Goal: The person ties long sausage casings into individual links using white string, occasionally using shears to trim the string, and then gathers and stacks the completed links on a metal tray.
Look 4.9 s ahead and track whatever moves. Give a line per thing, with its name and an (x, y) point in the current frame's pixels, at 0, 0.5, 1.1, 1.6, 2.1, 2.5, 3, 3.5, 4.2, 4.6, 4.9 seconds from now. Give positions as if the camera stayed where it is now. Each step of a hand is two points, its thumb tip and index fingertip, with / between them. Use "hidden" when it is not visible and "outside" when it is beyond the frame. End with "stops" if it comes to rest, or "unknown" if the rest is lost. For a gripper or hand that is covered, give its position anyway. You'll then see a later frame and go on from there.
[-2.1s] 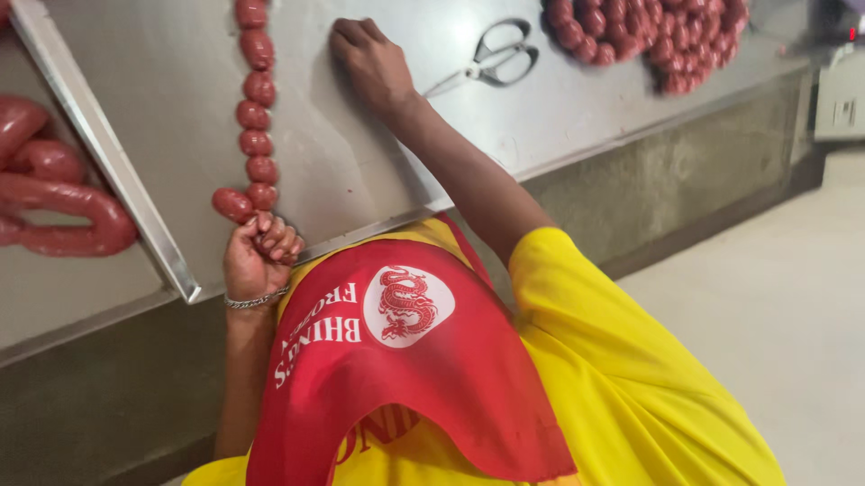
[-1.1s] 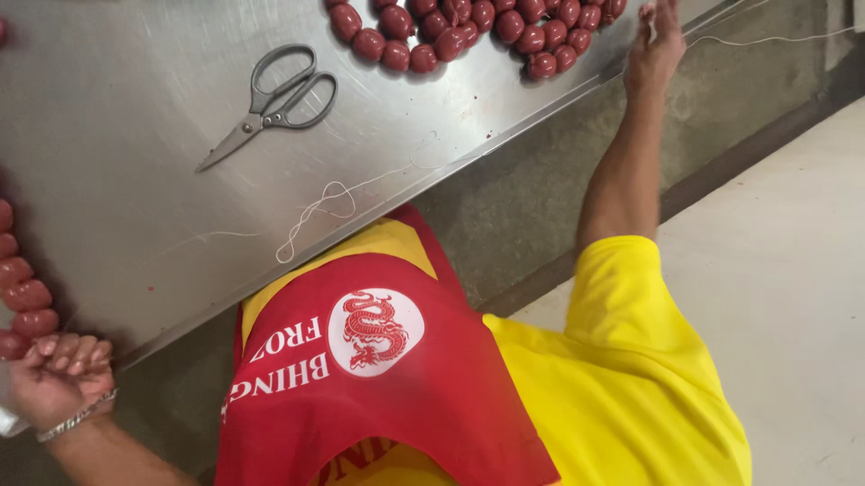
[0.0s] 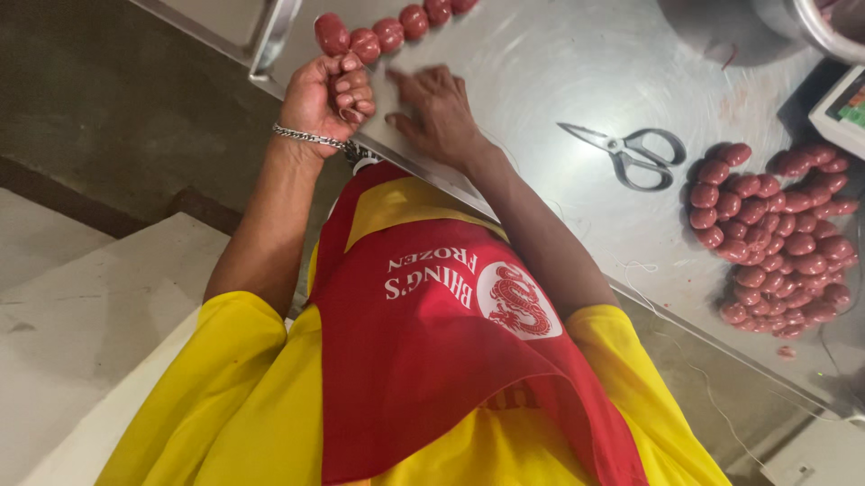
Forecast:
chain of tied red sausage links: (411, 22) (468, 35) (517, 36) (546, 34) (523, 32) (534, 27) (524, 30) (483, 42) (464, 51) (466, 52) (493, 42)
long white string: (493, 203) (540, 126) hidden hidden (473, 129) (456, 105) (494, 130) (436, 129) (669, 218) (702, 260) (544, 144)
left hand: (345, 58)/(344, 67) (382, 101)/(387, 110) (412, 109)/(416, 121) (415, 110)/(429, 116) (421, 106)/(428, 122) (420, 109)/(426, 131) (436, 114)/(446, 112) (428, 107)/(436, 117) (400, 105)/(403, 118) (402, 106)/(403, 118) (410, 104)/(410, 116)
right hand: (398, 122)/(396, 73) (745, 135)/(743, 136) outside (428, 143)/(369, 96) (474, 160)/(473, 100) (414, 83)/(425, 76) (462, 155)/(462, 150) (458, 166)/(440, 156) (838, 216)/(830, 197) (479, 145)/(473, 130) (705, 182)/(694, 172)

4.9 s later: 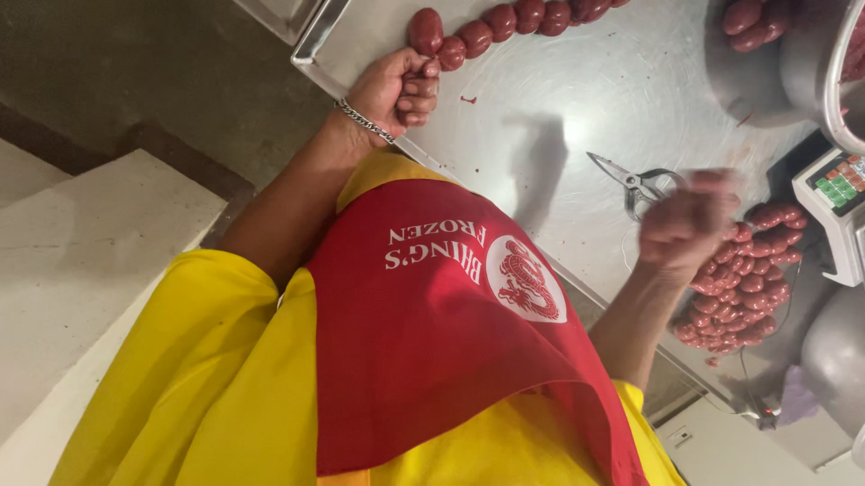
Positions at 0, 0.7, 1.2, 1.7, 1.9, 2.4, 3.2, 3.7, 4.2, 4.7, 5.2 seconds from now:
chain of tied red sausage links: (527, 16) (552, 24) (536, 24) (511, 26) (521, 27) (528, 31) (538, 54) (517, 31) (483, 32) (506, 24) (503, 16)
gray-handled shears: (635, 184) (635, 184) (635, 184) (635, 184) (635, 184) (635, 184) (635, 184) (635, 184) (633, 168) (543, 165) (492, 113)
long white string: (541, 142) (583, 113) (613, 192) (638, 260) (672, 275) (699, 288) (705, 274) (612, 241) (664, 272) stops
left hand: (424, 63)/(423, 76) (448, 80)/(443, 102) (439, 78)/(440, 101) (432, 71)/(431, 86) (435, 70)/(434, 85) (440, 81)/(439, 95) (435, 79)/(450, 100) (423, 55)/(444, 72) (400, 34)/(405, 65) (398, 33)/(416, 36) (391, 44)/(419, 39)
right hand: (698, 205)/(692, 193) (647, 139)/(635, 121) (515, 148)/(460, 139) (682, 253)/(689, 234) (735, 273)/(756, 260) (608, 167)/(592, 163) (608, 209)/(593, 219) (605, 247)/(609, 242) (631, 193)/(641, 175) (532, 202)/(530, 180) (480, 145)/(486, 142)

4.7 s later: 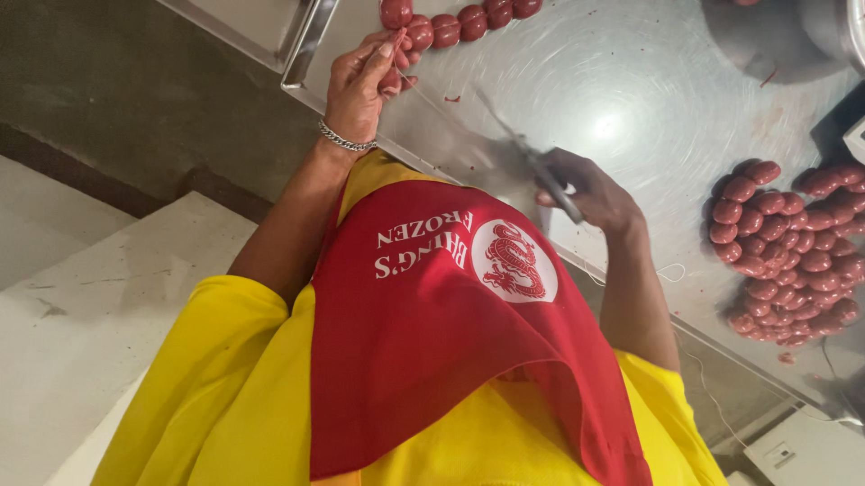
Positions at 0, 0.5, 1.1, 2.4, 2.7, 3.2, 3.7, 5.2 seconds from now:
gray-handled shears: (534, 159) (473, 111) (449, 100) (607, 156) (609, 148) (610, 153) stops
small sausage casing offcut: hidden hidden hidden (397, 86) (424, 87) (437, 72) (463, 98) (493, 84)
left hand: (389, 45)/(408, 45) (386, 55)/(414, 48) (387, 55)/(411, 63) (382, 53)/(391, 72) (415, 51)/(423, 76) (427, 40)/(457, 42) (454, 59)/(482, 68) (503, 69)/(493, 90)
right hand: (539, 199)/(539, 177) (477, 145)/(489, 142) (445, 149)/(483, 134) (596, 189)/(620, 155) (556, 154)/(575, 120) (618, 147)/(638, 118) (476, 122)/(479, 103) (601, 104)/(603, 102)

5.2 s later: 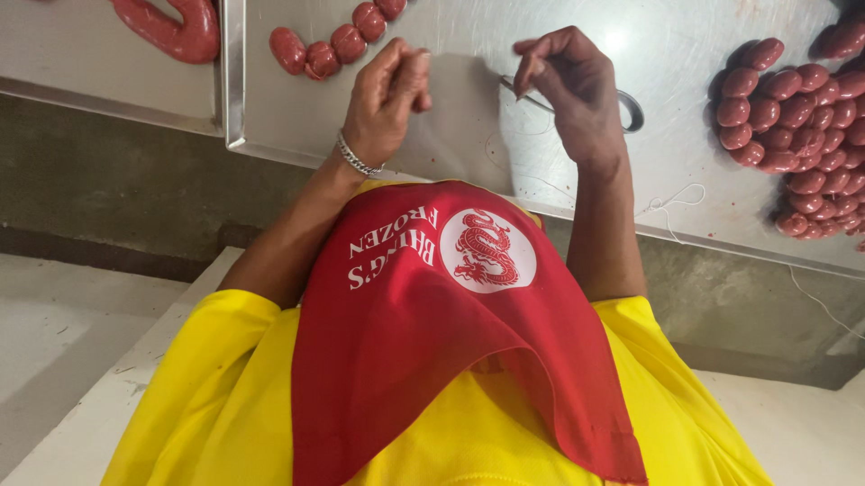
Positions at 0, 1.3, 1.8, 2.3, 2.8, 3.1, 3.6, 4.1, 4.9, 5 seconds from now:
long white string: (672, 201) (672, 201) (672, 201) (672, 201) (672, 201) (672, 201) (672, 201) (672, 201) (475, 148) (474, 148)
small sausage casing offcut: (419, 78) (500, 89) (511, 100) (488, 119) (436, 91) (451, 119) (497, 111) (563, 150) (763, 220) (775, 224)
left hand: (421, 60)/(423, 84) (475, 93)/(474, 91) (473, 90)/(477, 100) (445, 75)/(450, 83) (398, 67)/(400, 79) (428, 105)/(431, 113) (464, 104)/(469, 110) (454, 52)/(506, 79) (386, 74)/(395, 68) (378, 68)/(384, 62)
right hand: (529, 61)/(532, 58) (495, 108)/(481, 113) (508, 115)/(484, 137) (485, 131)/(471, 152) (607, 87)/(575, 77) outside (475, 131)/(471, 100) (536, 150)/(541, 135) (841, 271)/(835, 263) (752, 214)/(753, 209)

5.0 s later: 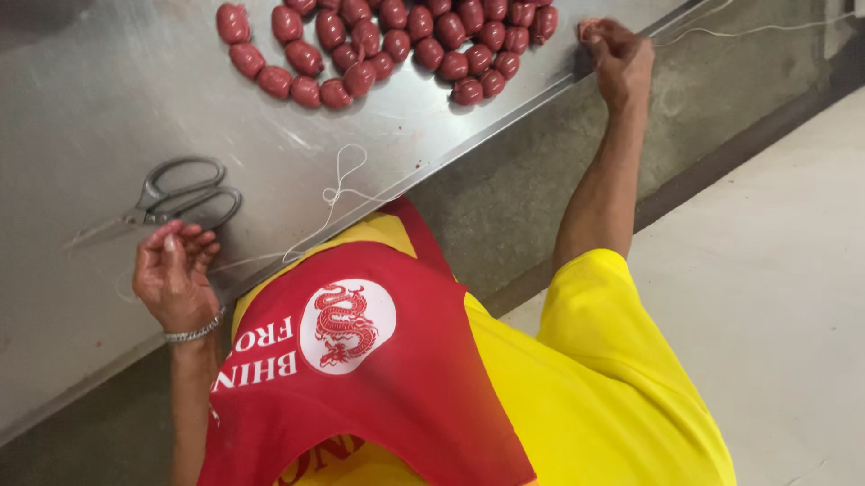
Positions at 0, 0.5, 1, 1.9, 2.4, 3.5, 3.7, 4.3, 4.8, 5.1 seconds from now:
chain of tied red sausage links: outside outside outside outside (144, 166) hidden hidden hidden hidden hidden
long white string: (331, 197) (329, 229) (352, 221) (352, 221) (352, 221) hidden hidden hidden hidden hidden
small sausage casing offcut: (591, 32) (605, 16) (612, 23) (629, 41) (629, 41) (629, 41) hidden hidden hidden hidden
left hand: (169, 238)/(173, 229) (173, 246)/(168, 238) (115, 295)/(86, 297) (23, 202)/(28, 206) (193, 40)/(240, 77) (132, 268)/(149, 266) (153, 245)/(167, 240) (146, 210)/(153, 208) (137, 194)/(148, 191) (126, 193)/(141, 190)
right hand: (587, 31)/(586, 25) (640, 4)/outside outside (452, 108)/(451, 101) (451, 113)/(448, 108) (142, 93)/(127, 67) outside outside outside outside

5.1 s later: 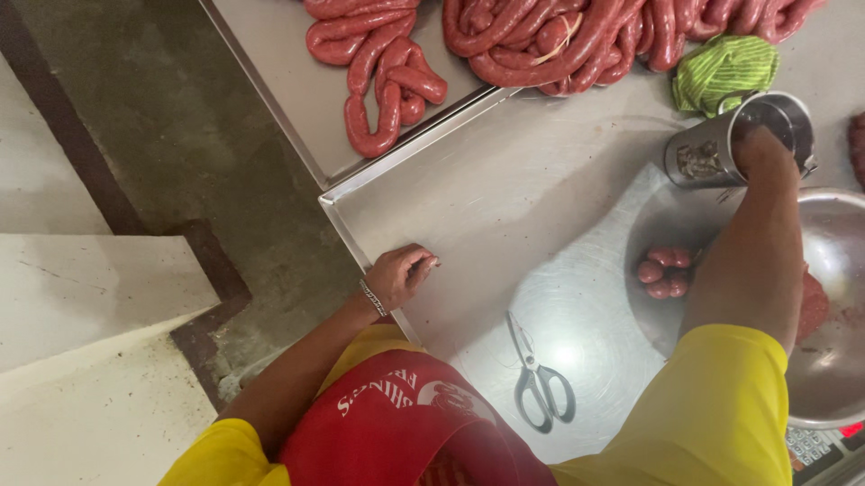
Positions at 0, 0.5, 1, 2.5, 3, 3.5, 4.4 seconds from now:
long untied red sausage: (378, 70) (378, 70) (378, 70) (376, 176) (396, 176) (389, 170) (369, 203)
left hand: (433, 262)/(432, 264) (429, 252)/(427, 230) (497, 232)/(510, 213) (342, 145)/(340, 97) (340, 122)/(338, 108) (337, 133)/(328, 103) (329, 179)/(316, 123)
right hand: (744, 134)/(751, 141) (769, 145)/(773, 120) (507, 263)/(511, 224) (378, 226)/(391, 187) (477, 272)/(516, 257) (387, 199)/(397, 187) (358, 295)/(367, 287)

